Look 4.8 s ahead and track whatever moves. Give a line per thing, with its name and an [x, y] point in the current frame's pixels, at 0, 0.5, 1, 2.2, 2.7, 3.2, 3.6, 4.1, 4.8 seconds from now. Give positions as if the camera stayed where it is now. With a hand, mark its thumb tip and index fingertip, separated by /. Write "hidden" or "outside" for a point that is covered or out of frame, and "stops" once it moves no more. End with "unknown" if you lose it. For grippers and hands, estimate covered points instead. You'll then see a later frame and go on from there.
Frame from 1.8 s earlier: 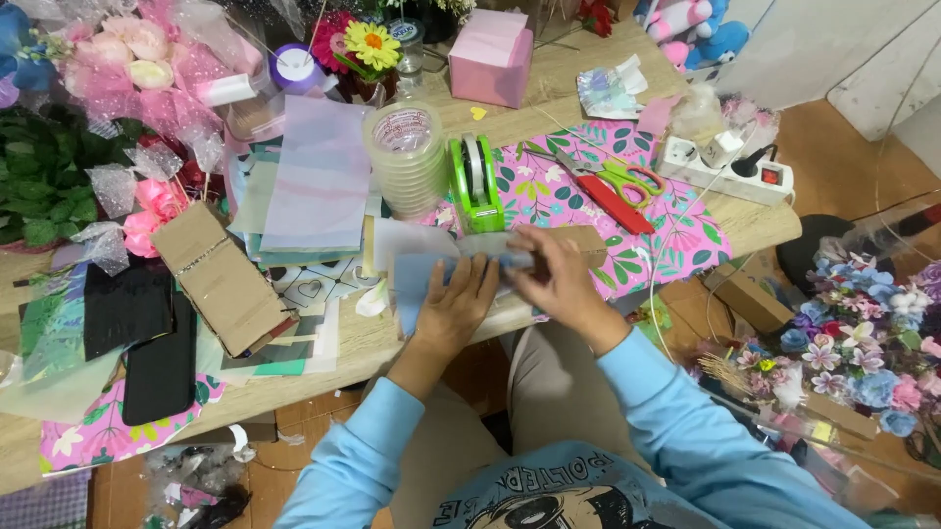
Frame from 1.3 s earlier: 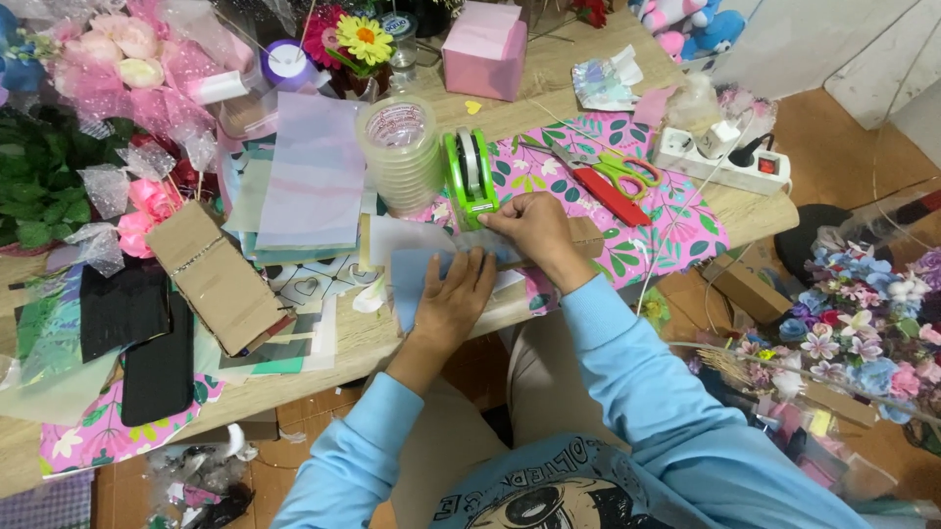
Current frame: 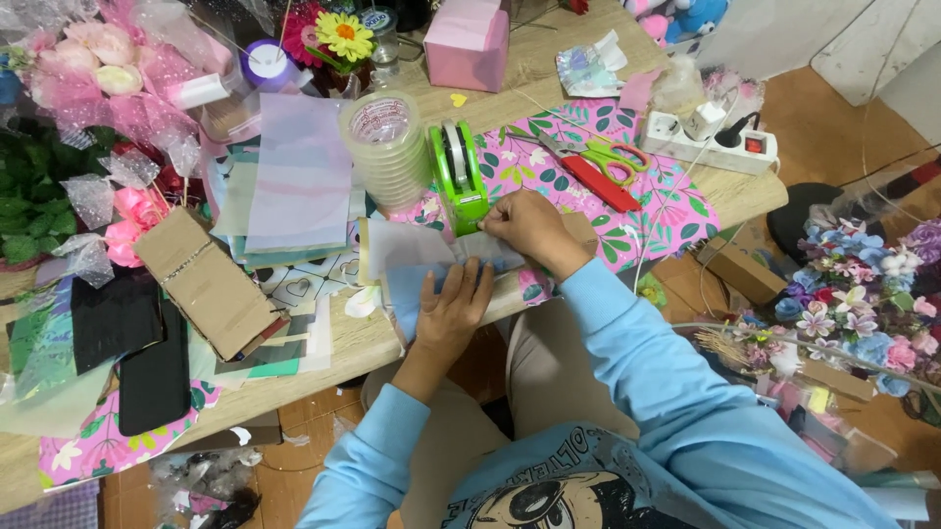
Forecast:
artificial flower bouquet with cardboard base: [438, 264] [439, 259] [440, 254] [435, 250] [438, 250] [429, 241] [466, 180] [420, 208] [455, 184]
light blue wrapping sheet: [413, 289] [411, 281] [409, 276] [406, 265] [407, 263] [426, 234] [549, 110] [506, 139] [556, 146]
left hand: [478, 274]/[486, 273] [470, 268]/[483, 264] [461, 262]/[478, 256] [465, 271]/[473, 247] [464, 277]/[473, 247] [583, 316]/[589, 296] [530, 259]/[421, 206] [462, 262]/[433, 240] [471, 247]/[399, 189]
right hand: [484, 228]/[487, 230] [494, 231]/[477, 235] [488, 252]/[483, 234] [497, 264]/[489, 234] [497, 271]/[487, 235] [516, 269]/[496, 218] [504, 254]/[511, 202] [458, 266]/[454, 249] [469, 252]/[475, 203]

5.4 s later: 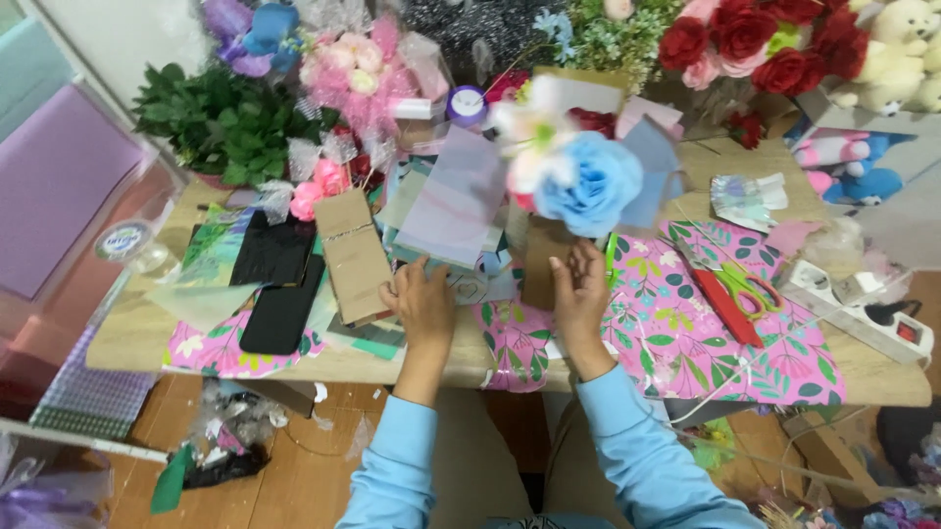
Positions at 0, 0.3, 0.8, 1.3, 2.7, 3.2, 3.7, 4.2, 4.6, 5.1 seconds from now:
artificial flower bouquet with cardboard base: [570, 191] [564, 171] [576, 166] stops
teal green wrapping sheet: hidden hidden [417, 206] [444, 185] [512, 313] [511, 316] [557, 336] [578, 350] [587, 354] [563, 334]
light blue wrapping sheet: [651, 173] [643, 138] [657, 136] [662, 147] stops
left hand: [438, 281]/[446, 274] [439, 268]/[449, 274] [426, 232]/[428, 237] [364, 195]/[365, 191] [575, 402]/[548, 330] [555, 376]/[543, 326] [566, 387]/[572, 349] [588, 396]/[574, 341] [593, 400]/[582, 347] [577, 384]/[555, 335]
right hand: [553, 261]/[578, 238] [557, 251]/[581, 218] [536, 261]/[587, 216] [503, 301]/[503, 270] [552, 375]/[526, 340] [558, 356]/[547, 333] [563, 361]/[578, 318] [568, 361]/[599, 283] [576, 346]/[628, 292] [584, 354]/[636, 284]

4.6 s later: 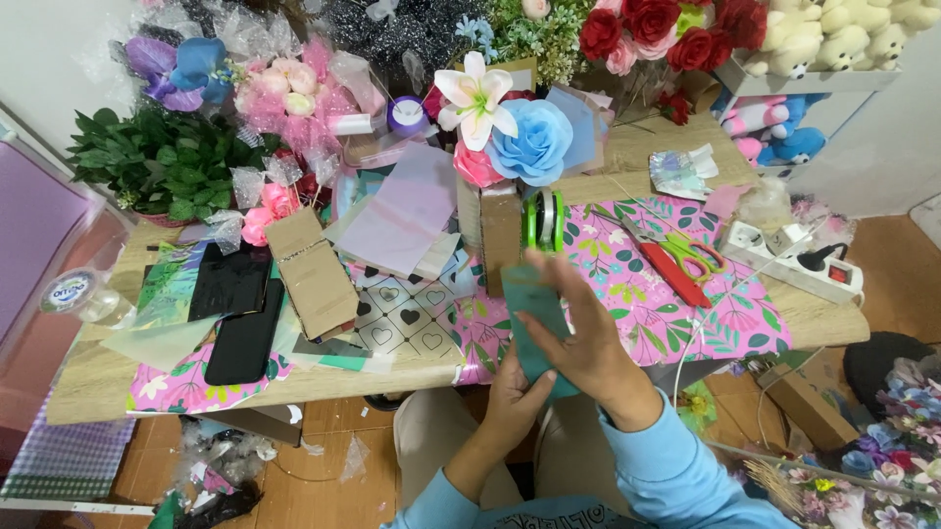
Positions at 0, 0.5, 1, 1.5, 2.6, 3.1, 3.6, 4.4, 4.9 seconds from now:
teal green wrapping sheet: [537, 326] [515, 311] [520, 311] [504, 297] [515, 300] [505, 307] [497, 299] [486, 308] [480, 318]
left hand: [552, 370]/[537, 323] [536, 358]/[512, 316] [541, 355]/[522, 309] [527, 340]/[521, 307] [539, 331]/[542, 317] [549, 322]/[553, 310] [539, 323]/[539, 312] [548, 322]/[541, 317] [539, 320]/[531, 310]
right hand: [523, 319]/[555, 258] [533, 325]/[566, 252] [536, 326]/[542, 308] [550, 337]/[552, 313] [580, 342]/[564, 337] [572, 342]/[570, 327] [572, 340]/[570, 322] [561, 329]/[562, 305] [552, 324]/[555, 294]

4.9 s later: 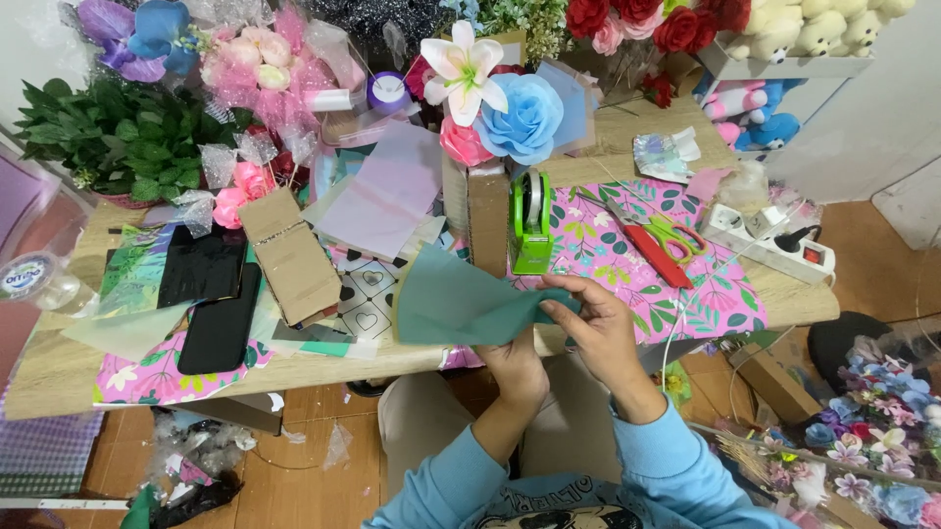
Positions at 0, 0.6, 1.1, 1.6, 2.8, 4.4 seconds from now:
teal green wrapping sheet: [470, 301] [506, 303] [495, 288] [468, 275] [439, 269] [500, 224]
left hand: [530, 303]/[522, 293] [475, 347]/[474, 293] [437, 295]/[430, 299] [504, 316]/[502, 313] [473, 278]/[463, 272] outside
right hand: [544, 306]/[547, 276] [568, 297]/[568, 274] [555, 304]/[558, 286] [520, 297]/[522, 285] [486, 281]/[481, 265] [539, 284]/[541, 263]

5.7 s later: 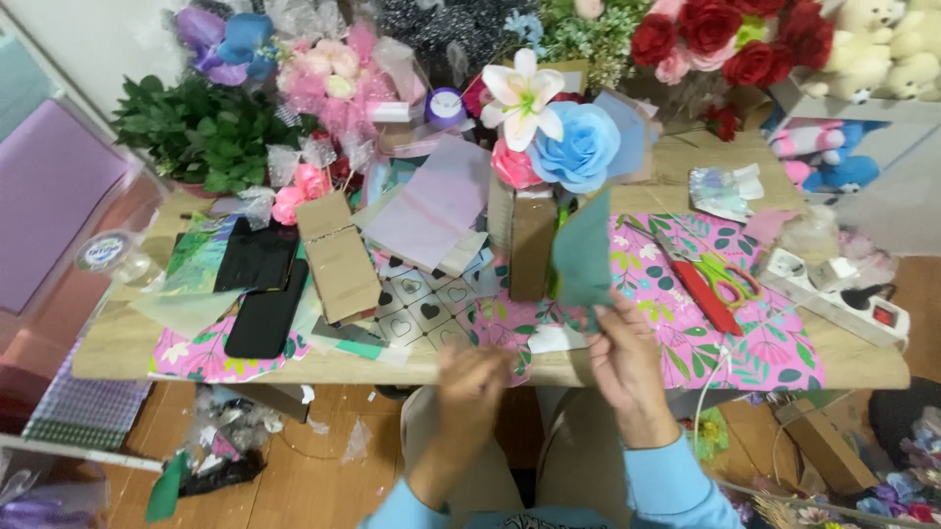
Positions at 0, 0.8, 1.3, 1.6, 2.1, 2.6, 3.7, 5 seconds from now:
artificial flower bouquet with cardboard base: [545, 165] [545, 165] [550, 167] [547, 168] [537, 224] [547, 233] [570, 273] [730, 306]
teal green wrapping sheet: [585, 257] [474, 288] [401, 267] [400, 221] [445, 195] [467, 220] [470, 235] [641, 252]
light blue wrapping sheet: [626, 135] [626, 135] [630, 136] [637, 138] [651, 179] [660, 201] [686, 245] hidden
left hand: [505, 360]/[509, 351] [518, 330]/[516, 330] [461, 313]/[459, 318] [450, 276]/[449, 280] [488, 259]/[482, 252] [497, 270]/[500, 253] [518, 289]/[525, 264] [606, 353]/[604, 304]
right hand: [598, 312]/[606, 290] [529, 336]/[535, 319] [525, 246]/[587, 199] [523, 253]/[563, 206] [537, 302]/[545, 267] [526, 306]/[537, 265] [542, 334]/[535, 310] [605, 343]/[620, 306]

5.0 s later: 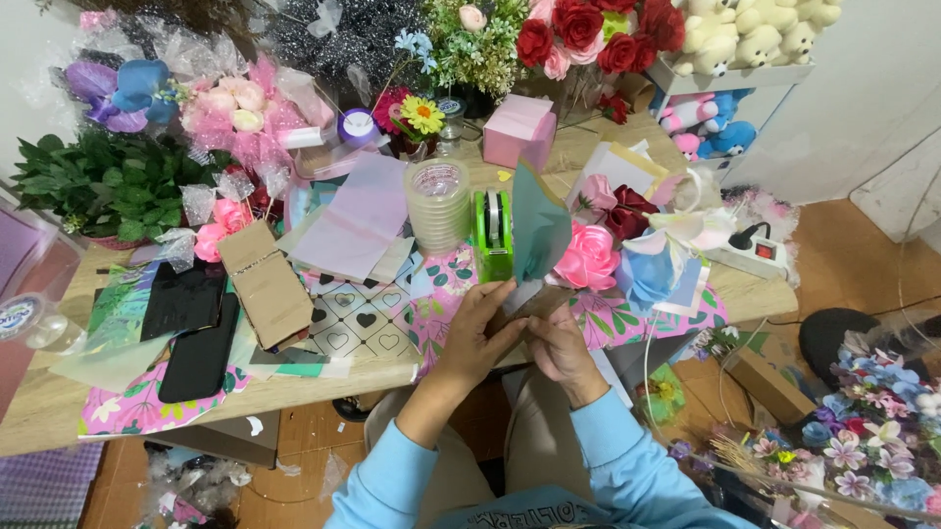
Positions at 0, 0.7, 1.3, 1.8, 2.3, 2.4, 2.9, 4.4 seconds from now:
artificial flower bouquet with cardboard base: [603, 257] [601, 249] [617, 255] [586, 284] [612, 263] [609, 264] [568, 277] [577, 275]
teal green wrapping sheet: [535, 228] [528, 225] [562, 218] [590, 243] [595, 236] [596, 238] [587, 227] [565, 237]
left hand: [522, 324]/[511, 279] [532, 329]/[515, 280] [537, 320]/[531, 270] [497, 299]/[524, 269] [493, 293]/[513, 268] [492, 293]/[513, 268] [492, 294]/[512, 266] [492, 293]/[506, 254]
right hand: [526, 318]/[534, 282] [534, 324]/[537, 290] [537, 324]/[533, 314] [540, 328]/[533, 325] [497, 230]/[517, 234] [496, 236]/[517, 234] [502, 232]/[510, 233] [527, 294]/[526, 298]

